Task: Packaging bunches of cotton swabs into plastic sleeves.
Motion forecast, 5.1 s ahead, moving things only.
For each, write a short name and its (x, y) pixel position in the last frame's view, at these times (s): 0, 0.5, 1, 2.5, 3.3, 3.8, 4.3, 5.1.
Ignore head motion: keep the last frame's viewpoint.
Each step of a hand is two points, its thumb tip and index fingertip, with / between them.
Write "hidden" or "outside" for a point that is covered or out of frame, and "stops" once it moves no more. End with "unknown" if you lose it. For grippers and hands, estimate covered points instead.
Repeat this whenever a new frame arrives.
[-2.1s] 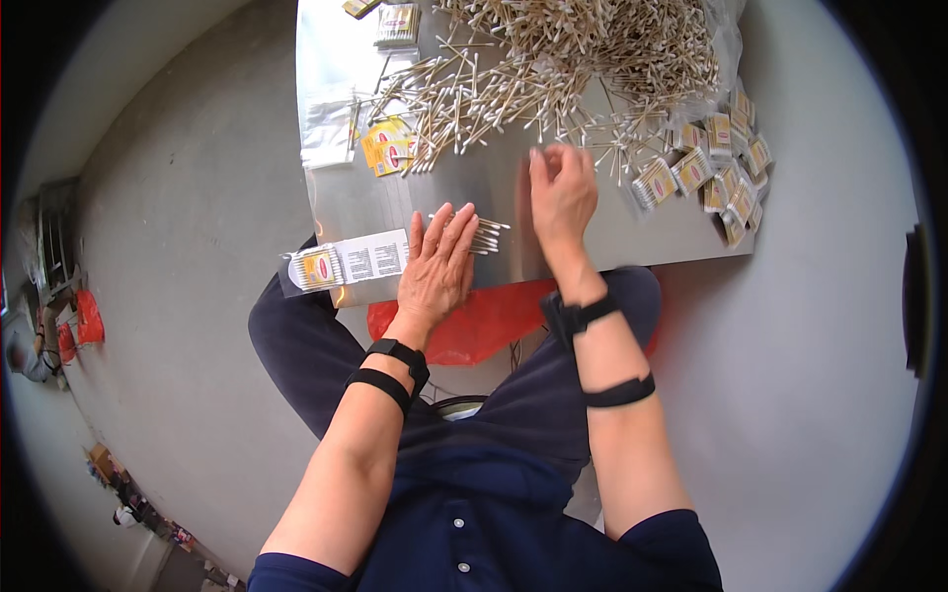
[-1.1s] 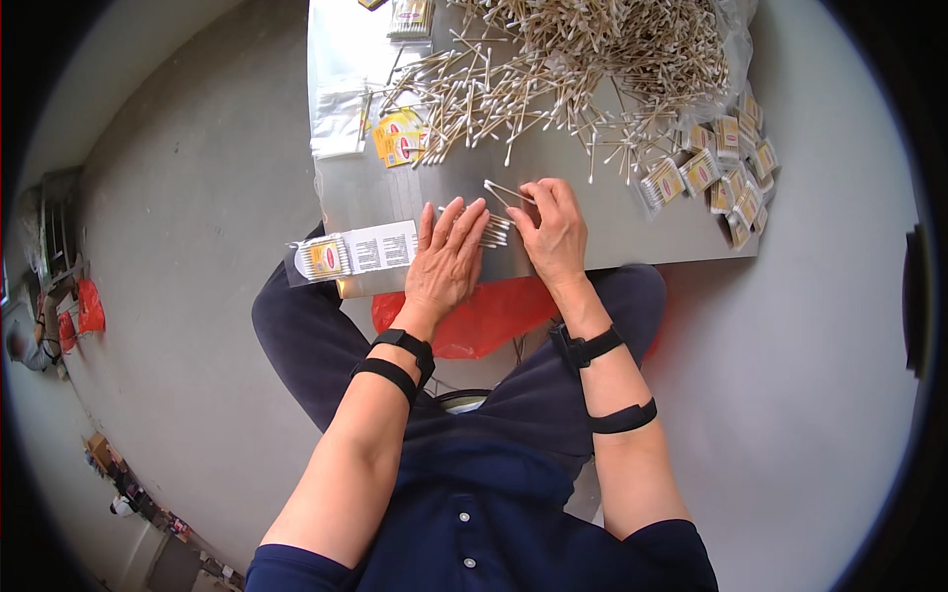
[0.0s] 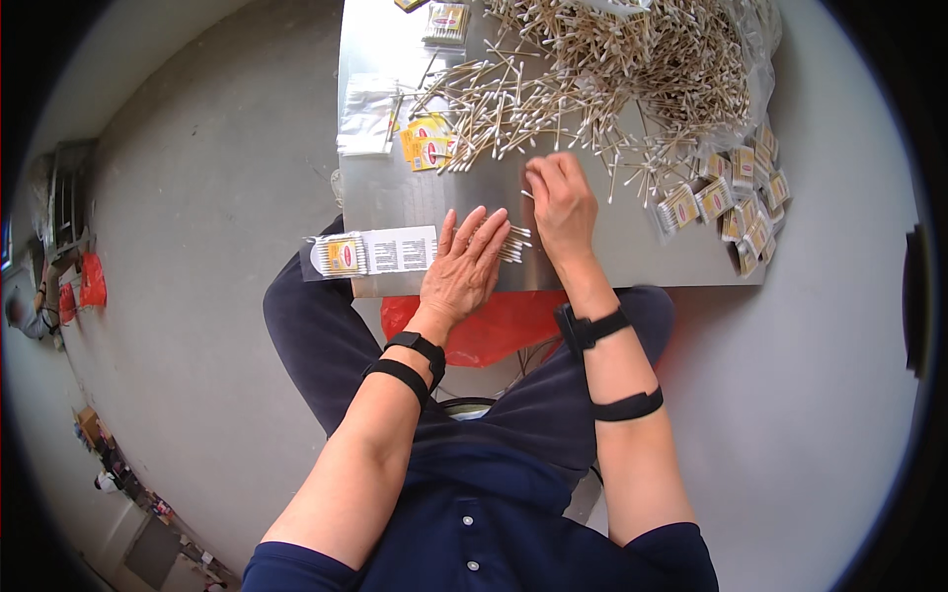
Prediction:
bunch of wooden cotton swabs: (504, 243) (503, 243) (499, 244) (498, 236) (488, 232) (478, 237) (417, 247) (414, 248)
left hand: (493, 259)/(506, 221) (493, 260)/(506, 221) (492, 260)/(503, 220) (460, 236)/(433, 188) (456, 211)/(436, 168) (451, 217)/(434, 175) (391, 225)/(367, 191) (387, 225)/(367, 193)
right hand: (531, 175)/(537, 174) (561, 205)/(566, 198) (506, 214)/(507, 212) (557, 232)/(555, 205) (538, 225)/(535, 195) (524, 225)/(517, 193) (456, 231)/(445, 202) (453, 231)/(440, 209)

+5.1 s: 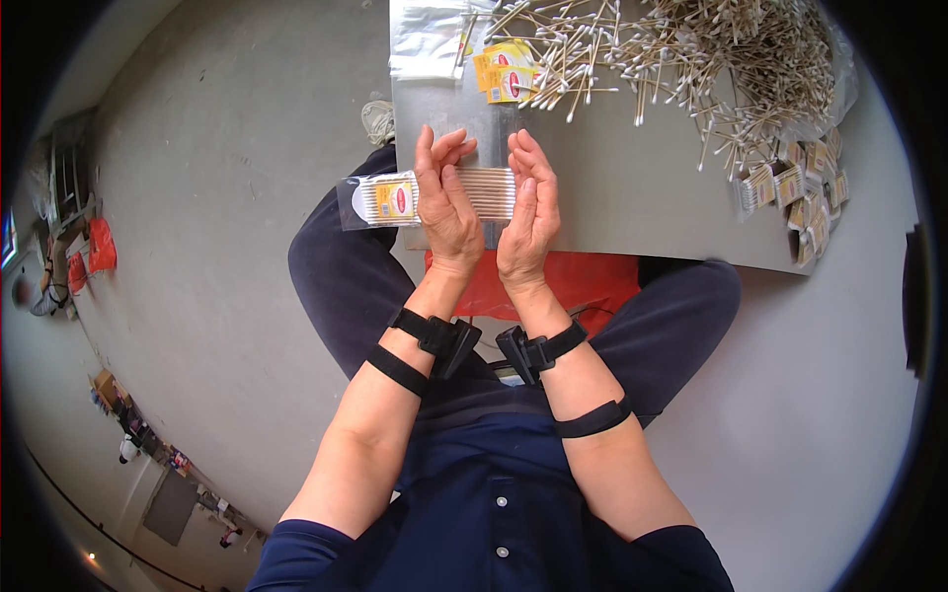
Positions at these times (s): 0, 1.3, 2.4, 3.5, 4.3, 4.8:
clear plastic sleeve with yellow label and white printed card: (406, 198) (417, 189) hidden (427, 190) stops
bunch of wooden cotton swabs: (483, 194) (465, 185) hidden hidden hidden (446, 189)
left hand: (450, 165)/(426, 125) (457, 236)/(435, 174) unknown
right hand: (532, 178)/(516, 150) (480, 209)/(478, 157) unknown

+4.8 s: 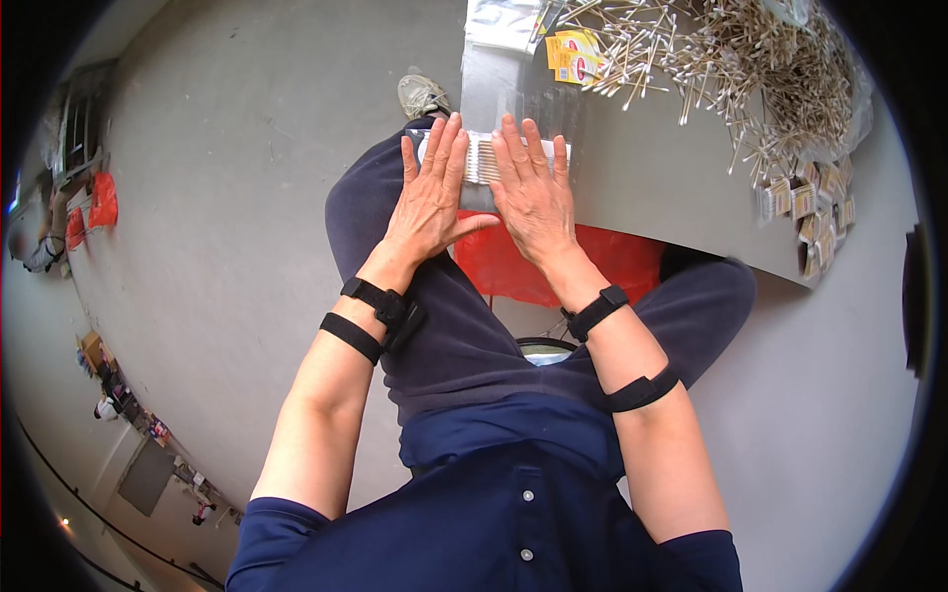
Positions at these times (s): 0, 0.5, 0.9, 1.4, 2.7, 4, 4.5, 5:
bunch of wooden cotton swabs: (495, 158) (486, 156) (492, 159) (488, 157) (458, 156) (454, 159) (456, 155) hidden
left hand: (497, 224)/(464, 130) (453, 203)/(465, 129) (387, 129)/(407, 134) (418, 125)/(418, 144) (420, 128)/(419, 143) (414, 130)/(415, 147) (387, 129)/(401, 145) (544, 211)/(550, 201)
right hand: (495, 186)/(495, 135) (483, 180)/(486, 132) (491, 182)/(494, 132) (491, 182)/(496, 132) (498, 140)/(499, 101) (511, 150)/(506, 119) (580, 162)/(570, 142) (680, 150)/(684, 148)

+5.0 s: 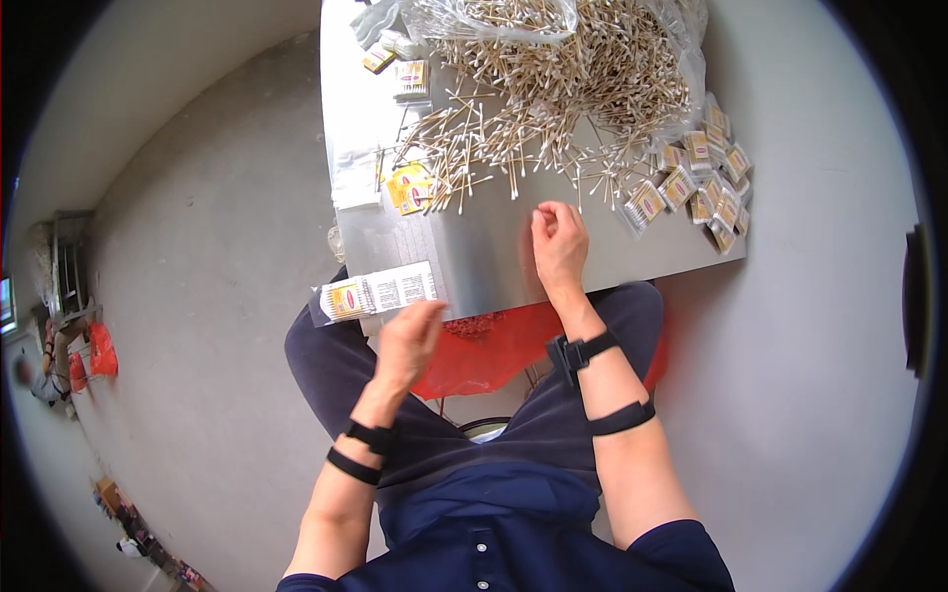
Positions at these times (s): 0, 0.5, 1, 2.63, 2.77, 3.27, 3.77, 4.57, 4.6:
clear plastic sleeve with yellow label and white printed card: (373, 293) (373, 293) (352, 300) (234, 588) (234, 588) (251, 421) (329, 305) (377, 289) (377, 289)
left hand: (438, 314)/(441, 305) (446, 337)/(449, 326) (395, 332)/(403, 329) outside outside (355, 338)/(355, 327) (421, 313)/(430, 310) (477, 272)/(474, 256) (475, 270)/(471, 253)
right hand: (541, 215)/(544, 211) (486, 261)/(482, 253) (452, 286)/(440, 277) (606, 350)/(599, 340) (593, 349)/(583, 339) (442, 279)/(430, 276) (455, 250)/(445, 244) (517, 225)/(521, 225) (522, 228)/(526, 228)

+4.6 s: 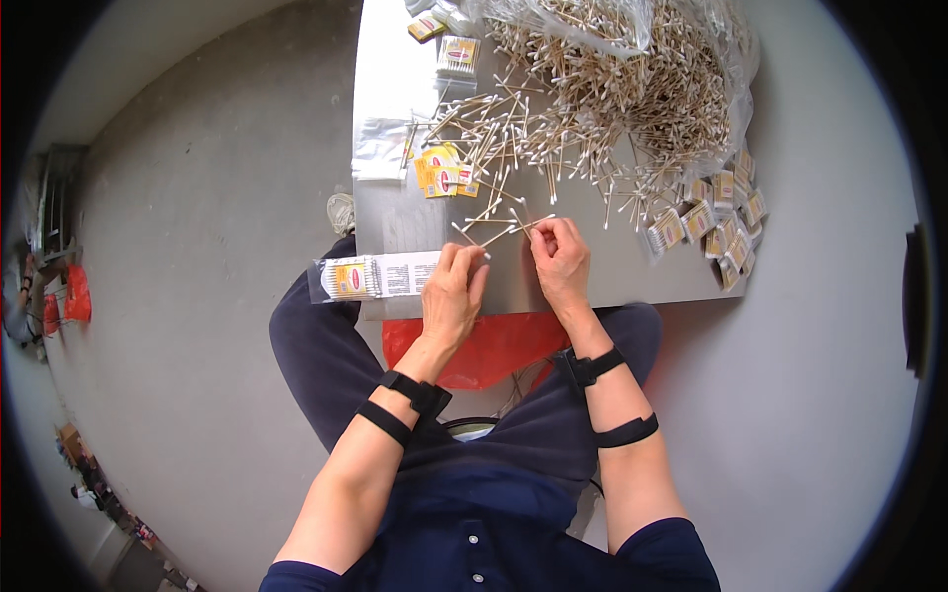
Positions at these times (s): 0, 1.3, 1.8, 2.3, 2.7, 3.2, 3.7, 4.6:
bunch of wooden cotton swabs: (476, 253) (479, 287) (481, 287) stops
left hand: (483, 269)/(482, 251) (471, 292)/(482, 278) (477, 296)/(487, 280) (481, 295)/(492, 266) stops
right hand: (536, 232)/(541, 233) (526, 251)/(532, 244) (525, 261)/(528, 255) (487, 233)/(488, 230) (516, 250)/(521, 248) (526, 260)/(540, 249) (489, 252)/(500, 246) (525, 278)/(533, 273)

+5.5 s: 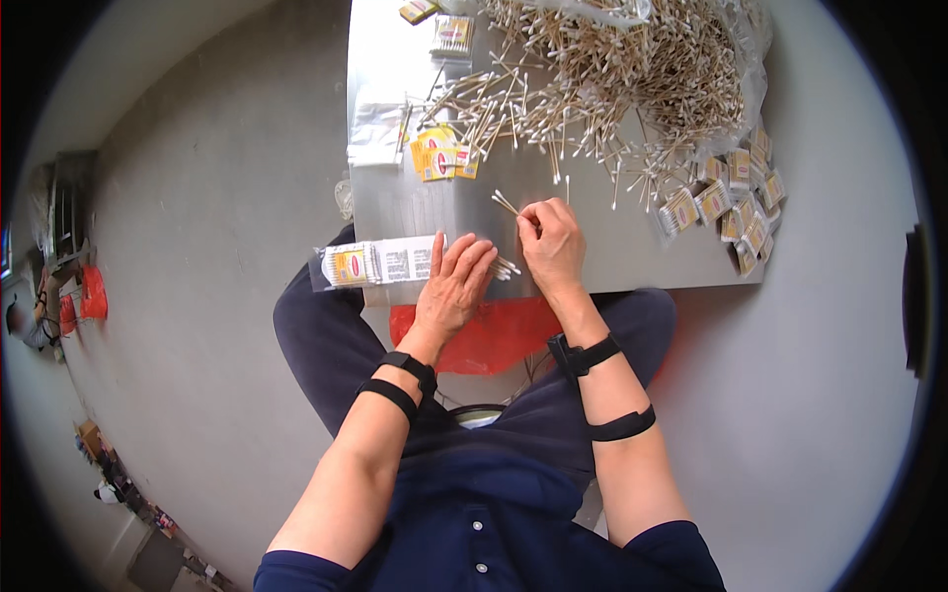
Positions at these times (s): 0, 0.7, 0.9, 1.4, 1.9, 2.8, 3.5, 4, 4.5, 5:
right hand: (524, 218)/(529, 219) (518, 231)/(522, 228) (517, 231)/(521, 226) (513, 233)/(522, 231) (574, 233)/(583, 227) (551, 176)/(562, 174) (531, 213)/(538, 207) (552, 248)/(558, 232) (531, 351)/(534, 330) (525, 243)/(529, 240)

